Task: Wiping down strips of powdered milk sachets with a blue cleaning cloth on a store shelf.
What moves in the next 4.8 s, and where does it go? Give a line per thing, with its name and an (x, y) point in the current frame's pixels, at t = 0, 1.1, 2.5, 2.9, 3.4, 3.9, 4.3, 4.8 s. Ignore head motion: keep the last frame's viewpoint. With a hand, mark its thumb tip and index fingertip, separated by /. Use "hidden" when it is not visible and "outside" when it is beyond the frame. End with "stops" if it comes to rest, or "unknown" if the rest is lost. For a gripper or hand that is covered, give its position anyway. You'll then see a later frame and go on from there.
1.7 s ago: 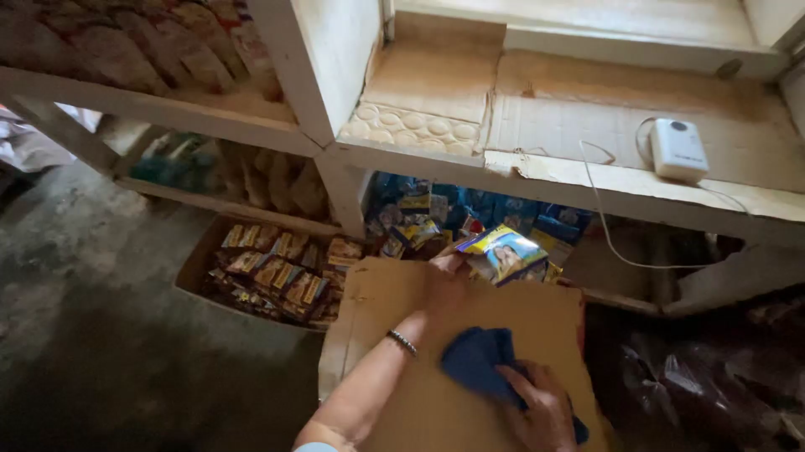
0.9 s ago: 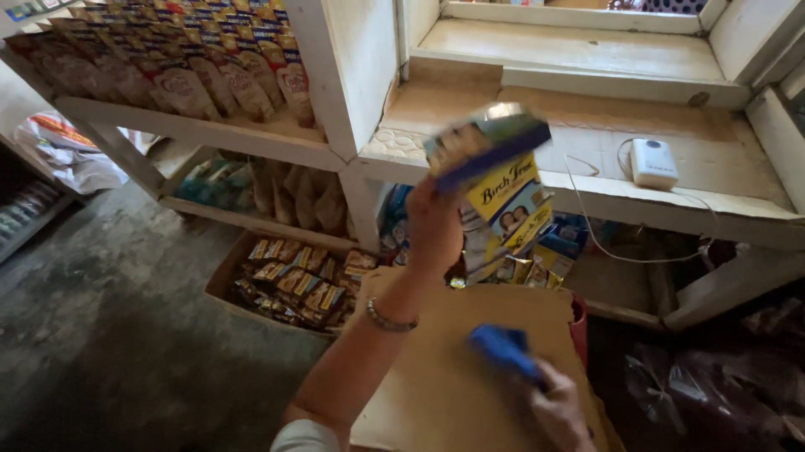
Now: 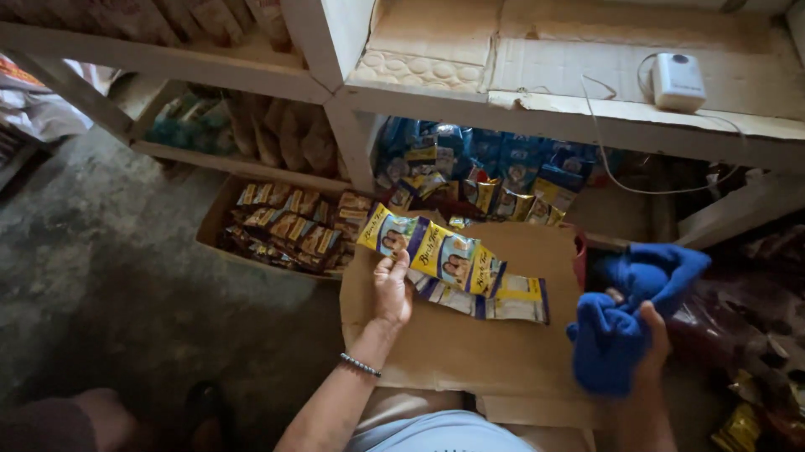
yellow Birch Tree milk sachet strip: (455, 264) (457, 314) (465, 339) (462, 338) (465, 339) (477, 323) (477, 315) (476, 329)
blue cleaning cloth: (626, 314) (537, 330) (468, 282) (459, 290) (475, 274) (515, 268) (542, 283) (486, 290)
left hand: (404, 256)/(406, 257) (425, 315)/(424, 322) (470, 321)/(479, 300) (469, 316)/(466, 309) (479, 324)/(486, 296) (482, 314)/(492, 271) (477, 288)/(489, 270) (473, 279)/(492, 264)
right hand: (647, 309)/(622, 300) (522, 350)/(525, 311) (475, 300)/(479, 275) (470, 308)/(465, 287) (489, 295)/(476, 277) (522, 270)/(523, 247) (552, 258)/(559, 238) (510, 295)/(504, 279)

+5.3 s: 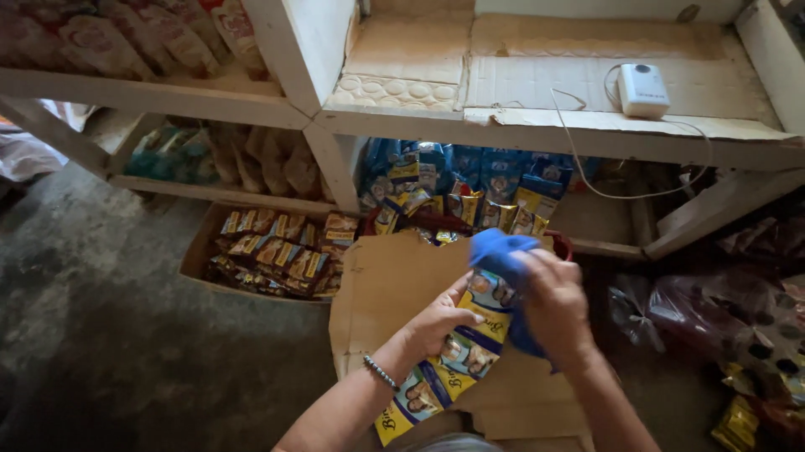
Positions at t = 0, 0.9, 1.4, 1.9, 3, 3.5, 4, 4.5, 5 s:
yellow Birch Tree milk sachet strip: (475, 339) (485, 339) (482, 337) (465, 351) (473, 322) (462, 334) (476, 335) (479, 325) (487, 322)
blue cleaning cloth: (508, 270) (550, 312) (553, 324) (471, 312) (543, 319) (497, 307) (499, 277) (530, 323) (528, 375)
left hand: (476, 323)/(489, 271) (479, 334)/(507, 285) (478, 316)/(500, 285) (429, 263)/(479, 278) (463, 292)/(476, 276) (457, 276)/(481, 269) (445, 268)/(495, 282) (471, 292)/(487, 291) (468, 280)/(493, 272)
right hand: (524, 283)/(514, 255) (571, 299)/(581, 263) (558, 305)/(548, 279) (469, 339)/(457, 318) (549, 284)/(548, 263) (500, 328)/(485, 312) (508, 291)/(496, 268) (531, 296)/(526, 279) (507, 305)/(515, 297)

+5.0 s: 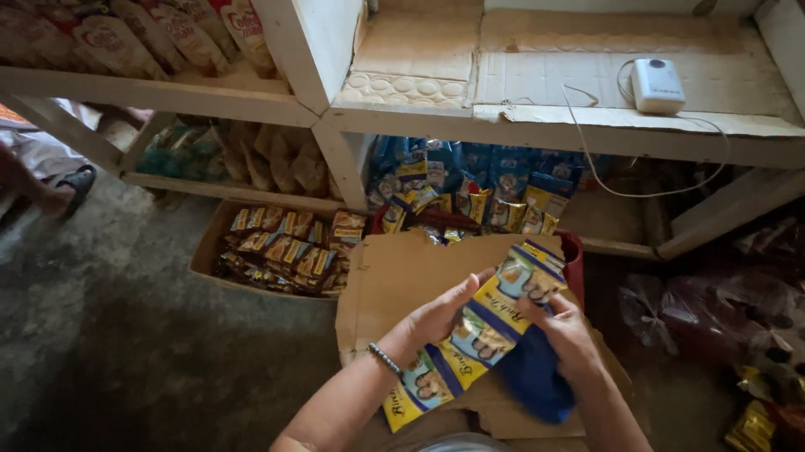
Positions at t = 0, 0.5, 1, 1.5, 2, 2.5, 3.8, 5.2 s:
yellow Birch Tree milk sachet strip: (493, 320) (499, 319) (496, 332) (488, 335) (498, 327) (491, 336) (407, 244) (474, 372)
blue cleaning cloth: (536, 374) (535, 367) (537, 389) (596, 372) (612, 402) (545, 315) (540, 408) (518, 295)
left hand: (474, 278)/(499, 270) (487, 323)/(488, 320) (468, 342)/(481, 339) (459, 344)/(475, 339) (484, 315)/(495, 313) (482, 288)/(503, 306) (353, 173)/(370, 129) (458, 273)/(508, 286)
right hand: (514, 303)/(521, 295) (506, 285)/(516, 286) (549, 340)/(544, 364) (586, 335)/(587, 330) (600, 377)/(599, 349) (537, 287)/(544, 260) (472, 367)/(474, 356) (507, 296)/(507, 275)

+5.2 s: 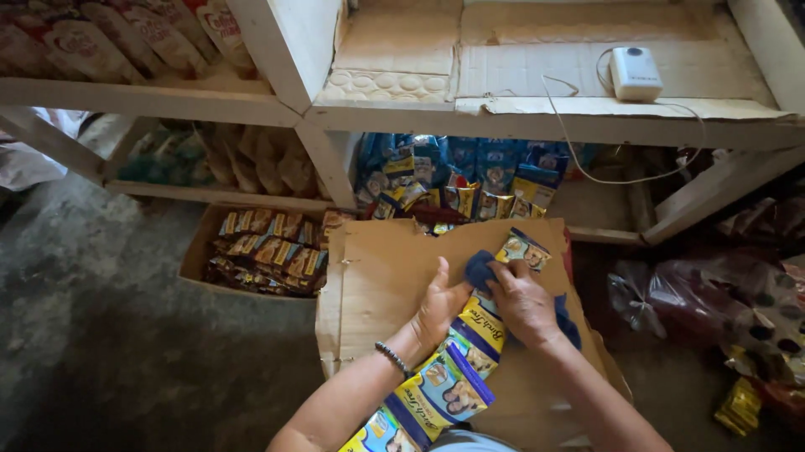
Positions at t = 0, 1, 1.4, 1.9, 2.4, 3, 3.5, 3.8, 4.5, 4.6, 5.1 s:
yellow Birch Tree milk sachet strip: (460, 362) (466, 352) (460, 359) (466, 352) (464, 351) (466, 347) (460, 357) (464, 350) (465, 344) (467, 342) (456, 348)
blue cleaning cloth: (501, 284) (532, 274) (490, 313) (511, 292) (504, 305) (497, 271) (486, 306) (500, 258) (502, 285) (525, 287) (544, 359)
left hand: (441, 265)/(491, 275) (483, 298)/(492, 286) (467, 287)/(481, 279) (471, 283)/(491, 290) (470, 278)/(493, 286) (470, 271)/(485, 270) (428, 250)/(476, 262) (435, 254)/(489, 261) (468, 254)/(492, 256) (478, 272)/(484, 251) (488, 263)/(504, 253)
right hand: (490, 285)/(489, 265) (527, 255)/(532, 239) (485, 323)/(472, 302) (516, 292)/(518, 271) (509, 308)/(501, 288) (504, 282)/(500, 264) (476, 300)/(454, 282) (493, 258)/(491, 244) (502, 296)/(491, 284) (527, 276)/(520, 273) (530, 306)/(524, 304)

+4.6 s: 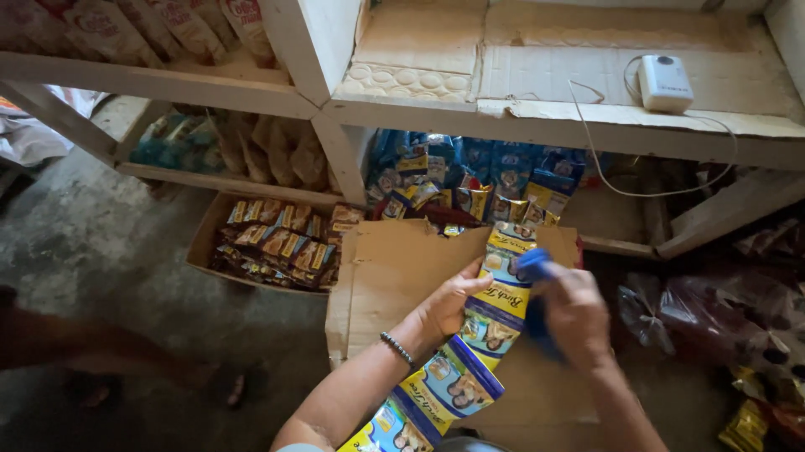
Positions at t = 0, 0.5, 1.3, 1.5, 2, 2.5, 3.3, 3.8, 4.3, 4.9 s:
yellow Birch Tree milk sachet strip: (475, 347) (466, 353) (474, 341) (477, 339) (476, 342) (480, 343) (482, 338) (474, 341) (477, 331) (479, 332)
blue cleaning cloth: (538, 295) (552, 369) (569, 341) (554, 297) (517, 305) (530, 286) (541, 279) (531, 319) (544, 273) (548, 296)
left hand: (491, 277)/(498, 255) (504, 269)/(520, 259) (491, 282)/(501, 288) (489, 274)/(515, 278) (459, 246)/(510, 259) (456, 261)/(503, 272) (462, 254)/(506, 265) (464, 248)/(512, 260) (488, 276)/(503, 268) (487, 273)/(505, 266)
right hand: (541, 284)/(535, 280) (541, 314)/(534, 312) (582, 290)/(576, 283) (569, 268)/(566, 246) (482, 309)/(467, 290) (500, 278)/(500, 260) (513, 271)/(514, 252) (500, 337)/(485, 313) (530, 274)/(531, 253) (534, 299)/(529, 278)

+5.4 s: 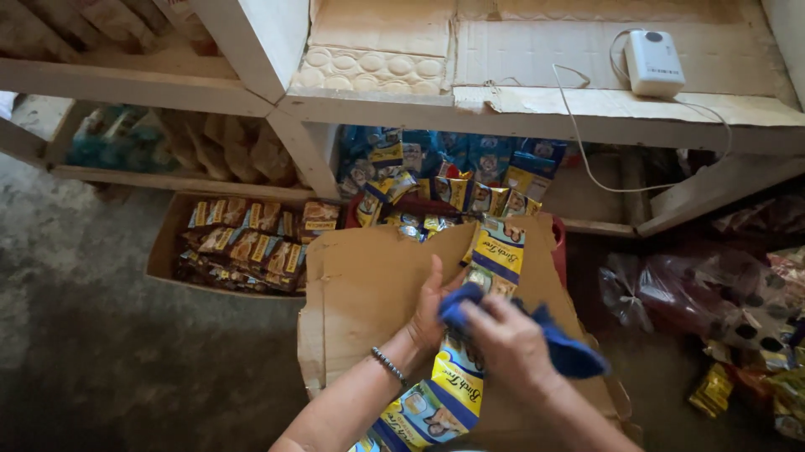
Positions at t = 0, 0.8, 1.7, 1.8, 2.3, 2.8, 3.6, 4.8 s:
blue cleaning cloth: (509, 324) (525, 292) (607, 319) (587, 312) (533, 329) (454, 321) (461, 299) (524, 342)
left hand: (433, 258)/(477, 265) (434, 265)/(486, 273) (440, 269)/(492, 282) (439, 269)/(489, 279) (441, 267)/(485, 283) (427, 269)/(471, 276) (430, 266)/(465, 275) (470, 339)/(482, 317)
right hand: (464, 326)/(455, 309) (486, 285)/(486, 264) (682, 284)/(620, 271) (634, 290)/(611, 250) (534, 350)/(532, 315) (459, 340)/(448, 312) (465, 319)/(463, 281) (527, 358)/(523, 321)

